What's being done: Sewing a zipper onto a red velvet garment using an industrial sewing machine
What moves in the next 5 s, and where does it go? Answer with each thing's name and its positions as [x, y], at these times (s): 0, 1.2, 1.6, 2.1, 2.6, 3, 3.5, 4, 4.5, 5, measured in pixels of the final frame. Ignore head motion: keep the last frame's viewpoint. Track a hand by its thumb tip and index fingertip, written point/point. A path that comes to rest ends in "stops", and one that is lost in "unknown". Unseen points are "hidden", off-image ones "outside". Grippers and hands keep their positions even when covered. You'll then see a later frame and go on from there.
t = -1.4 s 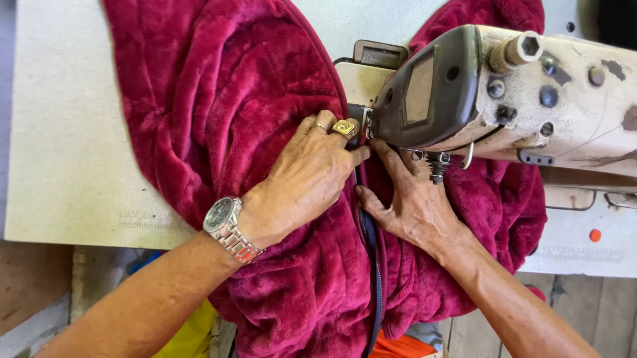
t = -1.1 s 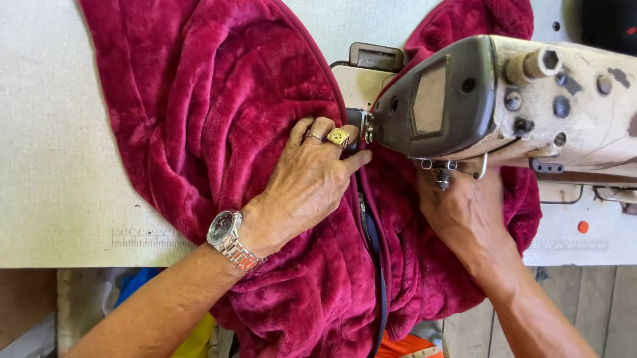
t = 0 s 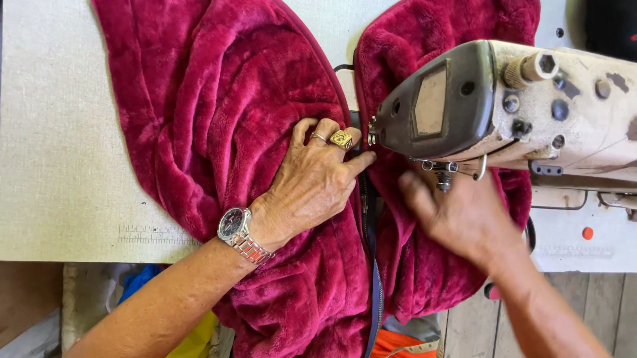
red velvet garment with zipper: [333, 234] [331, 212] [330, 211] [331, 217] [334, 210] [335, 209] [334, 211] [333, 220] stops
left hand: [354, 169]/[373, 153] [348, 128]/[350, 125] [348, 137]/[350, 137] [331, 154]/[360, 150] [339, 141]/[345, 140] [341, 145]/[352, 132] [348, 149]/[361, 150] [347, 159]/[363, 163] [347, 160]/[367, 157] [345, 160]/[359, 165]
right hand: [428, 186]/[418, 168] [386, 168]/[371, 145] [380, 171]/[371, 147] [379, 170]/[370, 147] [369, 173]/[371, 147] [370, 175]/[370, 147] [371, 173]/[370, 146] [378, 168]/[372, 147] [375, 172]/[370, 150] [372, 173]/[367, 151]

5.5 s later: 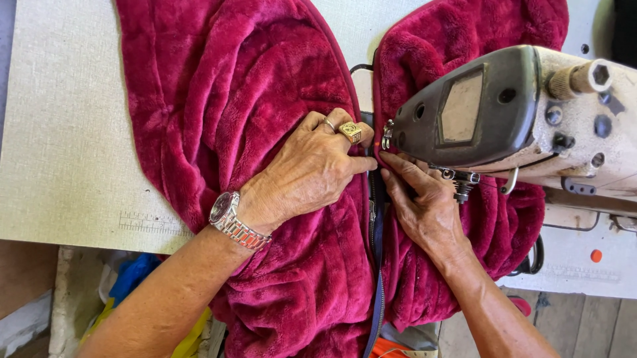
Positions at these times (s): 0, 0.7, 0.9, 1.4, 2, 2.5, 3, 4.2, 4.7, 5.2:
left hand: [360, 164]/[375, 171] [358, 163]/[375, 168] [360, 163]/[377, 165] [357, 162]/[373, 167] [350, 153]/[358, 152] [357, 152]/[363, 148] [357, 155]/[366, 139] [353, 157]/[368, 164] [352, 153]/[364, 156] [359, 160]/[382, 149]

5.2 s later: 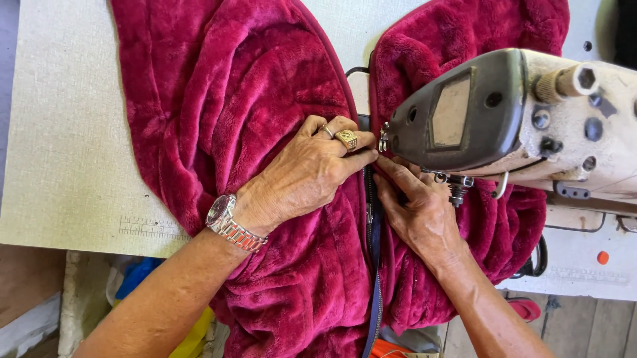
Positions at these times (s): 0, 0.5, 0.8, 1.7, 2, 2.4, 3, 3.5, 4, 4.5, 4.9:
left hand: [354, 163]/[378, 152] [359, 163]/[380, 154] [354, 162]/[381, 156] [348, 167]/[381, 162] [350, 165]/[382, 161] [343, 166]/[381, 164] [349, 166]/[382, 162] [352, 164]/[381, 160] [357, 156]/[381, 159] [360, 147]/[387, 155] [365, 147]/[386, 153]
right hand: [376, 180]/[374, 155] [371, 185]/[376, 161] [374, 190]/[376, 162] [393, 185]/[385, 150] [394, 184]/[385, 150] [396, 186]/[385, 151] [396, 185]/[388, 154] [395, 184]/[387, 154] [395, 184]/[388, 152] [396, 183]/[392, 161] [403, 182]/[388, 168]

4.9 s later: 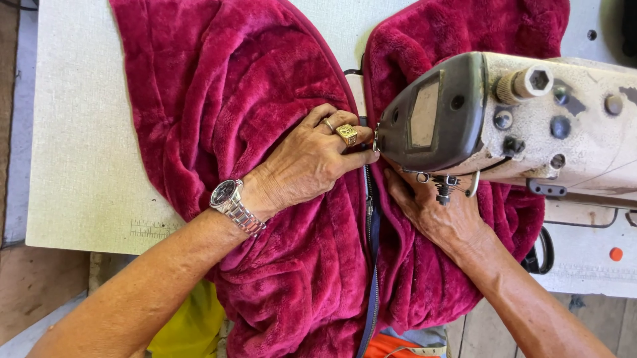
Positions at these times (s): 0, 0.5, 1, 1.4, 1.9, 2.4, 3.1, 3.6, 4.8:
left hand: [357, 149]/[378, 153] [353, 147]/[376, 153] [342, 148]/[357, 159] [346, 154]/[351, 162] [350, 156]/[363, 158] [348, 155]/[361, 157] [348, 156]/[361, 162] [346, 153]/[369, 158] [353, 152]/[373, 156]
right hand: [400, 181]/[384, 167] [369, 194]/[382, 149] [376, 186]/[373, 157] [385, 176]/[378, 152] [386, 177]/[381, 153] [383, 176]/[377, 151] [376, 175]/[375, 152] [375, 175]/[375, 152] [381, 186]/[373, 156]

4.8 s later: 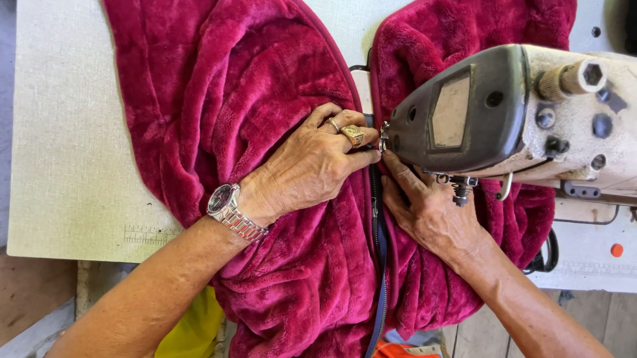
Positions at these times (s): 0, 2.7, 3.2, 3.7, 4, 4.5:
red velvet garment with zipper: [342, 218] [341, 220] [340, 244] [338, 245] [340, 242] [342, 239]
left hand: [362, 152]/[382, 155] [356, 147]/[372, 162] [345, 186]/[378, 173] [351, 198]/[367, 188] [349, 199]/[371, 192] [349, 190]/[381, 161]
right hand: [388, 186]/[381, 155] [517, 254]/[518, 236] [395, 207]/[395, 181] [391, 197]/[381, 183] [391, 195]/[379, 182] [379, 208]/[375, 184]

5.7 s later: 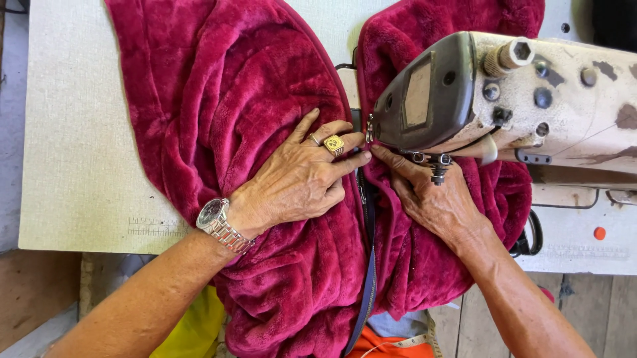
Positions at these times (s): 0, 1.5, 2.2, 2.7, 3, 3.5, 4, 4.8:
red velvet garment with zipper: [332, 225] [332, 216] [331, 221] [331, 222] [331, 223] [332, 222] [331, 217] [324, 236]
sewing machine reverse lever: [623, 197] [614, 200] [598, 199] [598, 197] [631, 197] stops
left hand: [340, 179]/[368, 155] [340, 173]/[370, 149] [337, 179]/[367, 157] [336, 181]/[368, 162] [337, 181]/[367, 163] [337, 177]/[367, 156] [337, 176]/[368, 153] [287, 221]/[250, 173]
right hand: [395, 170]/[375, 141] [628, 201]/[599, 217] [603, 198]/[583, 217] [602, 198]/[582, 216] outside/[593, 215] outside/[590, 214] outside/[596, 218] [401, 314]/[403, 293]

